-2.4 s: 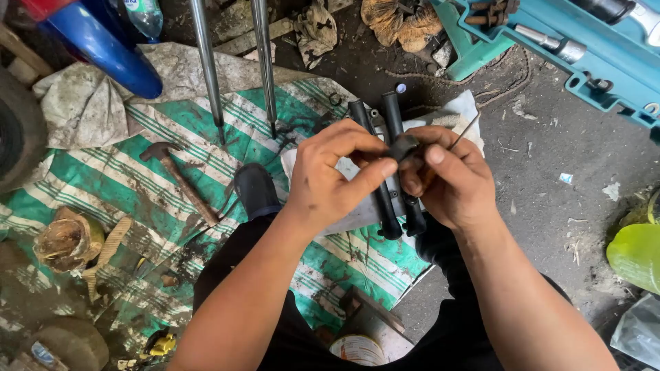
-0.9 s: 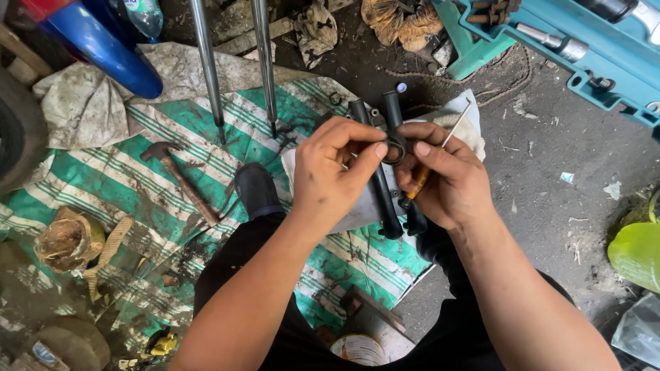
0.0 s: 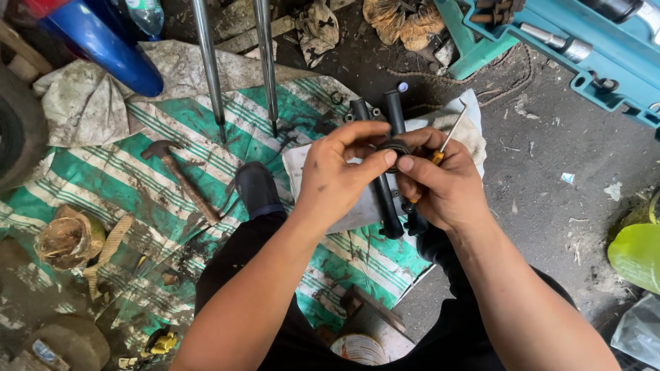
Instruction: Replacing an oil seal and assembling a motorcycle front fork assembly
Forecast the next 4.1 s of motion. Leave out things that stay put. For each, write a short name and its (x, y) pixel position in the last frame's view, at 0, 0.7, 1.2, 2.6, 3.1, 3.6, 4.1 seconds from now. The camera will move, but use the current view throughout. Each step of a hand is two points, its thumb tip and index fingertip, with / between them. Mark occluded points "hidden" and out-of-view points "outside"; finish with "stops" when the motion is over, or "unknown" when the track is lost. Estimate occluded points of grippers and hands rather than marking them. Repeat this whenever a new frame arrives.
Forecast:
yellow-handled pick tool: (438, 155) (448, 151) (454, 152) (440, 155) (440, 155) (446, 151) (450, 151)
left hand: (391, 157)/(385, 132) (394, 157)/(395, 138) (392, 156)/(392, 133) (388, 156)/(396, 123) (387, 161)/(387, 127) (391, 166)/(399, 117) (391, 164)/(397, 119)
right hand: (403, 163)/(400, 144) (416, 151)/(411, 145) (421, 147)/(417, 140) (407, 159)/(403, 145) (409, 161)/(403, 152) (420, 154)/(411, 149) (430, 153)/(418, 146)

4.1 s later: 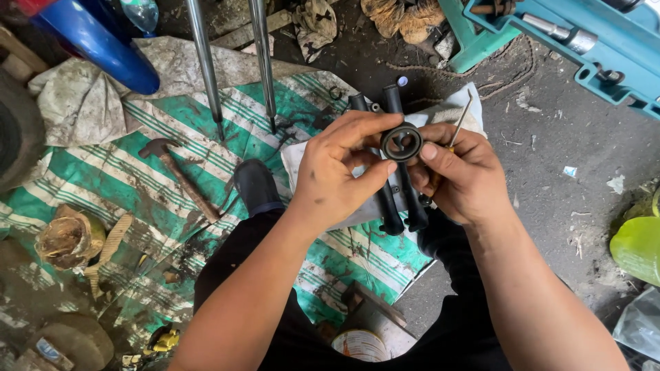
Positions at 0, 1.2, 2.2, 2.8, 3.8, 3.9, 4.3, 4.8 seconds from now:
yellow-handled pick tool: (449, 147) (449, 148) (466, 152) (461, 151) (457, 150) stops
left hand: (388, 161)/(394, 115) (393, 161)/(394, 118) (398, 166)/(389, 107) (403, 163)/(396, 117) (398, 160)/(391, 107) stops
right hand: (428, 149)/(416, 142) (430, 150)/(419, 135) (418, 158)/(428, 120) (425, 160)/(425, 125) stops

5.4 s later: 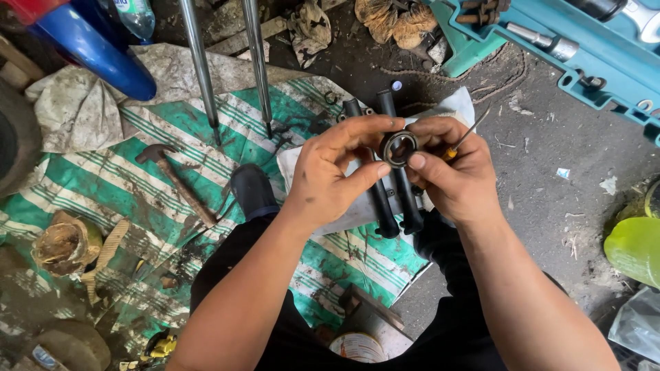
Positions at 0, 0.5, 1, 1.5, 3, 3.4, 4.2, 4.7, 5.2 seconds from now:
black rubber oil seal ring: (398, 148) (389, 150) (389, 152) (393, 149) (395, 163) (393, 156) (392, 150) (359, 185) (344, 179)
yellow-handled pick tool: (452, 151) (448, 153) (446, 155) (444, 155) (448, 171) (447, 165) (438, 159) (373, 175) (354, 180)
left hand: (390, 165)/(390, 121) (380, 157)/(378, 120) (381, 156)/(378, 128) (391, 160)/(388, 133) (370, 158)/(394, 126) (378, 159)/(398, 125) (376, 155)/(390, 114) (340, 141)/(328, 112) (305, 129)/(284, 83)
right hand: (414, 159)/(417, 129) (402, 160)/(408, 132) (400, 163)/(405, 139) (399, 168)/(406, 139) (400, 187)/(406, 143) (407, 171)/(409, 136) (405, 162)/(404, 135) (357, 200)/(363, 193) (363, 193)/(361, 180)

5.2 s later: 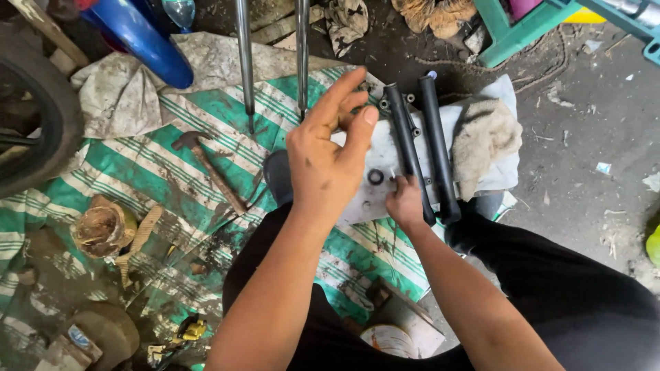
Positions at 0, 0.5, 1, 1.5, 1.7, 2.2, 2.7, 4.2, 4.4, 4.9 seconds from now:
black rubber oil seal ring: (375, 177) (372, 174) (428, 172) (532, 167) (528, 174) (606, 179) (570, 325) (434, 276) (433, 281) (427, 259)
yellow-handled pick tool: (394, 176) (404, 180) (418, 186) stops
black fork lower leg: (408, 153) (408, 153) (408, 153) (392, 156) (390, 153) (426, 170) (442, 213) (402, 227) (404, 226) (427, 258)
left hand: (371, 119)/(356, 72) (367, 127)/(370, 95) (416, 132)/(418, 93) (413, 164)/(379, 166) (406, 160)/(380, 166) (425, 140)/(423, 144) (428, 192)/(435, 184) (401, 186)/(400, 187) (395, 184)/(399, 186) (429, 269)/(458, 234)
right hand: (395, 192)/(393, 179) (370, 186)/(367, 171) (456, 222)/(452, 201) (530, 185)/(538, 158) (530, 194)/(535, 164) (607, 191)/(616, 166) (556, 342)/(578, 314) (432, 291)/(432, 284) (430, 296)/(426, 289) (439, 277)/(431, 266)

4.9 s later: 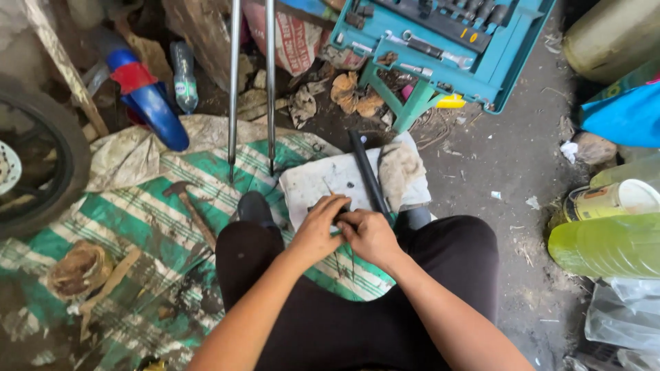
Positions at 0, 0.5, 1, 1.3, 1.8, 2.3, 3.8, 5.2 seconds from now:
black rubber oil seal ring: (335, 220) (328, 201) (328, 200) (327, 193) (324, 189) (321, 184) (315, 187) (299, 172)
black fork lower leg: (332, 213) (329, 206) (328, 203) (328, 198) (324, 191) (320, 188) (317, 190) (311, 197)
silver combination wrench: (429, 49) (429, 49) (453, 45) (470, 39) (417, 160) (338, 172) (302, 178) (300, 179)
left hand: (342, 236)/(351, 199) (344, 213)/(333, 188) (343, 218)/(333, 187) (344, 211)/(331, 181) (341, 202)/(327, 173) (337, 196)/(324, 170) (341, 202)/(326, 172) (331, 202)/(323, 191)
right hand: (343, 228)/(338, 223) (473, 80)/(474, 72) (477, 75)/(487, 64) (505, 69)/(510, 63) (440, 185)/(473, 144) (376, 193)/(383, 194) (356, 189)/(361, 196) (345, 198)/(346, 193)

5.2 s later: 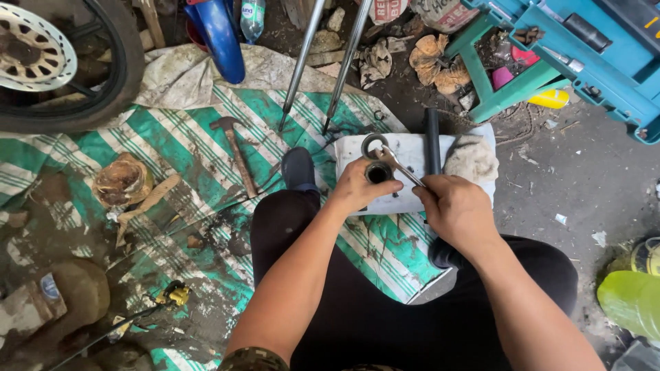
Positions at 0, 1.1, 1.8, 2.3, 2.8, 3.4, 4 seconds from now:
black rubber oil seal ring: (374, 145) hidden (322, 157) (310, 167) (348, 159) (374, 149) (403, 150)
black fork lower leg: (377, 176) (388, 191) (403, 217) (411, 233) (397, 199) (393, 193) (379, 167)
silver combination wrench: (415, 179) (403, 173) (432, 203) (450, 223) (413, 186) (408, 177) (412, 198)
left hand: (399, 188)/(391, 172) (410, 196)/(398, 158) (315, 166)/(321, 155) (307, 175)/(305, 166) (350, 167)/(343, 150) (391, 146)/(389, 140) (408, 185)/(391, 141)
right hand: (420, 191)/(423, 184) (382, 205)/(401, 212) unknown

